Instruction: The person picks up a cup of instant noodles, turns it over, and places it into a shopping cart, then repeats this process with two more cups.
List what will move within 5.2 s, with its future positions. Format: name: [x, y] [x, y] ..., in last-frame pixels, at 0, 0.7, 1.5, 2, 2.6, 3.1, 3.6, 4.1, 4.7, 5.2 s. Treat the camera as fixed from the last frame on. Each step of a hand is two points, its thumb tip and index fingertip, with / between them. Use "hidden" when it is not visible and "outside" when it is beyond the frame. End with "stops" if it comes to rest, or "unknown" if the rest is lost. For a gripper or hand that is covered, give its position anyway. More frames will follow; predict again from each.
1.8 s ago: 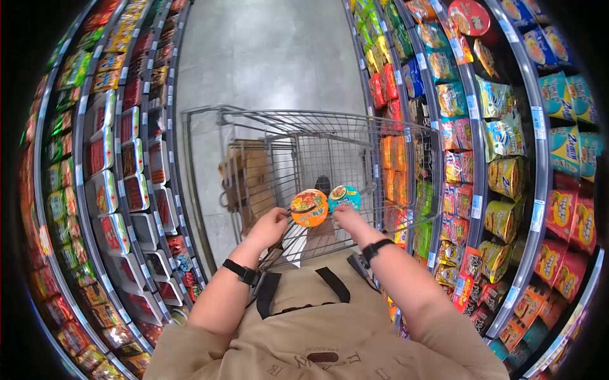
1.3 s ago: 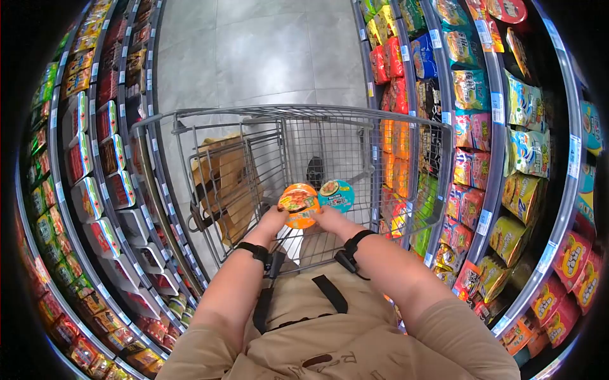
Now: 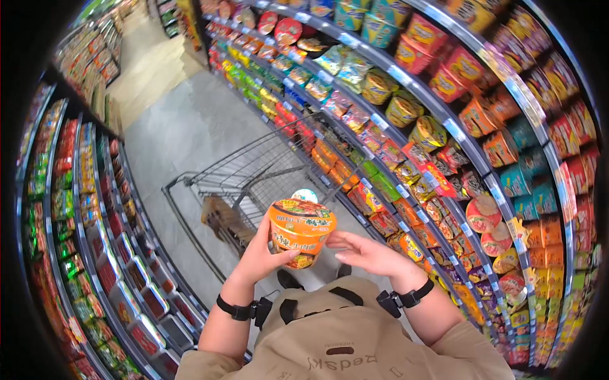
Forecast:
orange instant noodle cup: [301, 233] [472, 231] [510, 145] [495, 115] [491, 113] [496, 105] stops
left hand: [299, 255]/[280, 207] [468, 251]/[463, 202] [508, 169]/[503, 126] [496, 116]/[494, 96] [490, 115]/[489, 93] [455, 164]/[460, 139] [372, 222]/[368, 202] [233, 271]/[224, 258] [227, 247]/[221, 238] [276, 210]/[274, 210]
right hand: [338, 257]/[327, 234] [484, 272]/[479, 246] [522, 197]/[523, 165] [516, 141]/[516, 123] [525, 147]/[516, 130] [511, 212]/[504, 203] [478, 242]/[471, 238] [404, 220]/[392, 220] [325, 205]/[318, 207] [308, 183]/[308, 186]

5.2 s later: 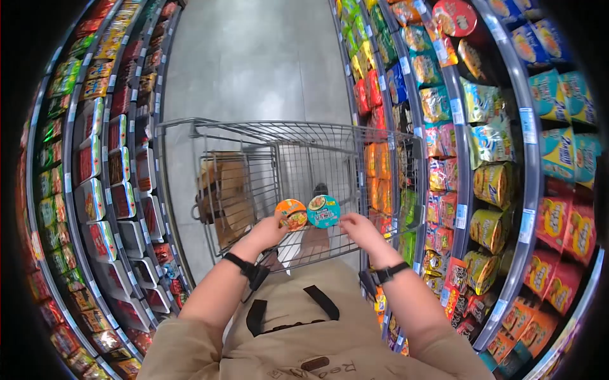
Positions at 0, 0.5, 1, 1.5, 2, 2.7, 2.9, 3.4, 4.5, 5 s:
teal instant noodle cup: [324, 211] [323, 211] [322, 207] [291, 294] [329, 374] outside outside outside outside [501, 376]
left hand: [286, 227]/[284, 220] [309, 216]/[307, 206] [303, 210]/[305, 191] [277, 326]/[269, 256] outside/[328, 325] outside outside outside [487, 379]/[499, 372] outside/[463, 379]
right hand: [342, 223]/[340, 221] [331, 217]/[334, 220] [334, 210]/[338, 217] [335, 285]/[321, 294] [360, 378]/[351, 368] outside outside outside outside outside

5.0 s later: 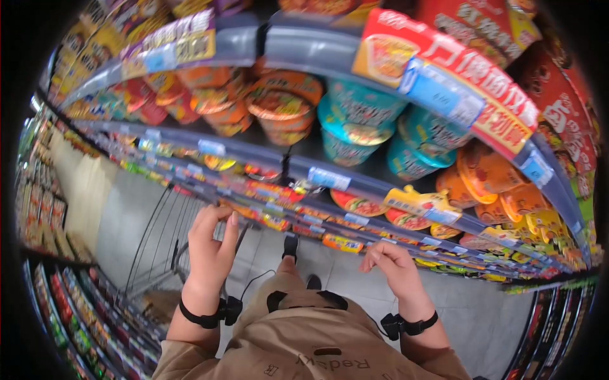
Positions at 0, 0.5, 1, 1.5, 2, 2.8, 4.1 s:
orange instant noodle cup: [204, 283] [204, 283] [204, 283] [204, 283] [204, 283] [191, 283] [134, 334]
left hand: [232, 217]/[230, 217] [157, 289]/[159, 291] [129, 345]/[131, 346] [140, 339]/[143, 339] [173, 299]/[176, 300] [184, 288]/[188, 291] [132, 342]/[130, 316]
right hand: [372, 255]/[369, 263] [291, 282]/[300, 295] [174, 313]/[184, 320] [153, 313]/[159, 318] [181, 274]/[184, 276] [192, 274]/[200, 272] [153, 340]/[159, 339]

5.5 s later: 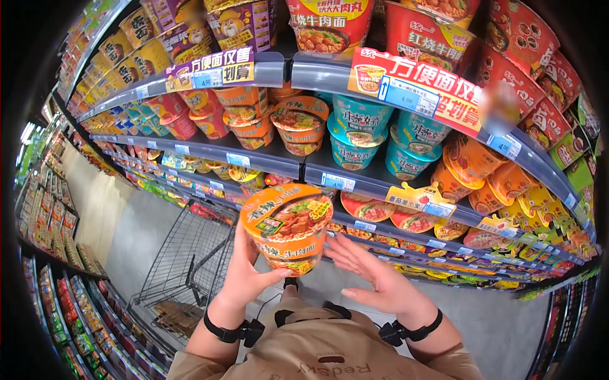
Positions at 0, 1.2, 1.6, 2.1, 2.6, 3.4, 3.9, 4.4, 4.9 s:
orange instant noodle cup: [241, 100] [241, 100] [241, 100] [241, 100] [241, 100] [241, 100] [241, 100] [229, 116] [218, 124]
orange instant noodle cup: [287, 228] [295, 122] [294, 121] [277, 111] stops
left hand: [292, 274]/[253, 206] [292, 132]/[281, 112] [295, 124]/[277, 98] [272, 204]/[260, 173] [198, 271]/[188, 255] [194, 168]/[192, 151] [214, 118]/[215, 100] [216, 124]/[222, 105] [199, 160]/[194, 126]
right hand: [344, 293]/[339, 233] [319, 187]/[321, 151] [377, 230]/[377, 197] [413, 293]/[407, 269] [375, 285]/[365, 276] [286, 184]/[276, 165] [245, 138]/[250, 115] [241, 140]/[246, 122] [244, 161]/[243, 154]

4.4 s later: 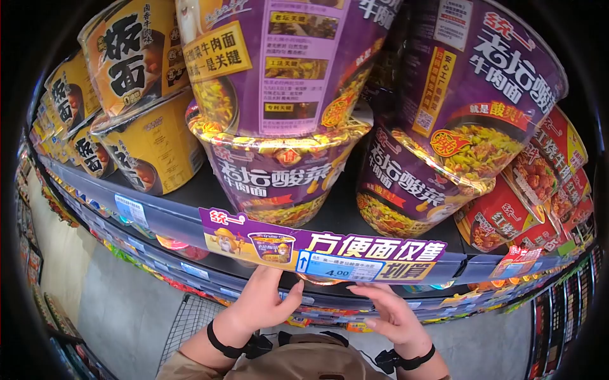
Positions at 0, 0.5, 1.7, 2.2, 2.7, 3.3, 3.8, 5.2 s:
orange instant noodle cup: [322, 279] [337, 313] outside outside outside outside stops
left hand: [299, 288]/[302, 257] [317, 359]/[293, 319] outside outside outside outside outside outside
right hand: [366, 324]/[354, 290] [404, 360]/[374, 340] outside outside outside outside outside outside

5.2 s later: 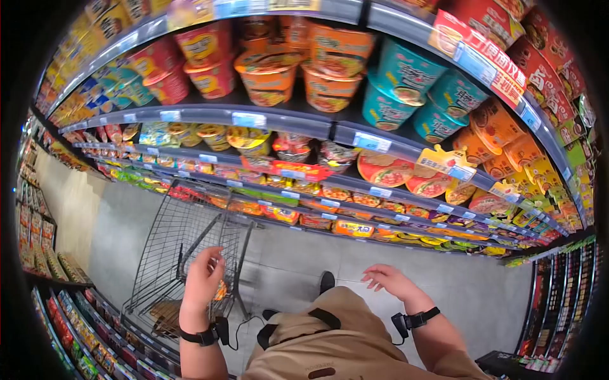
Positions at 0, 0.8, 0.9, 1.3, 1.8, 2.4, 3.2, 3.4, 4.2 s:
orange instant noodle cup: [340, 51] [340, 51] [340, 56] [340, 77] [350, 182] [281, 293] [165, 327] [162, 310] [213, 293]
left hand: [223, 263]/[222, 251] [311, 69]/[306, 51] [314, 69]/[314, 55] [296, 84]/[283, 45] [316, 218]/[308, 167] [257, 322]/[260, 318] [159, 347]/[169, 350] [157, 329]/[157, 329] [206, 302]/[213, 308]
right hand: [372, 275]/[365, 274] [358, 101]/[370, 67] [359, 91]/[365, 65] [368, 95]/[371, 68] [386, 180]/[380, 191] [303, 291]/[317, 287] [164, 327]/[169, 328] [162, 306]/[169, 309] [210, 282]/[216, 280]

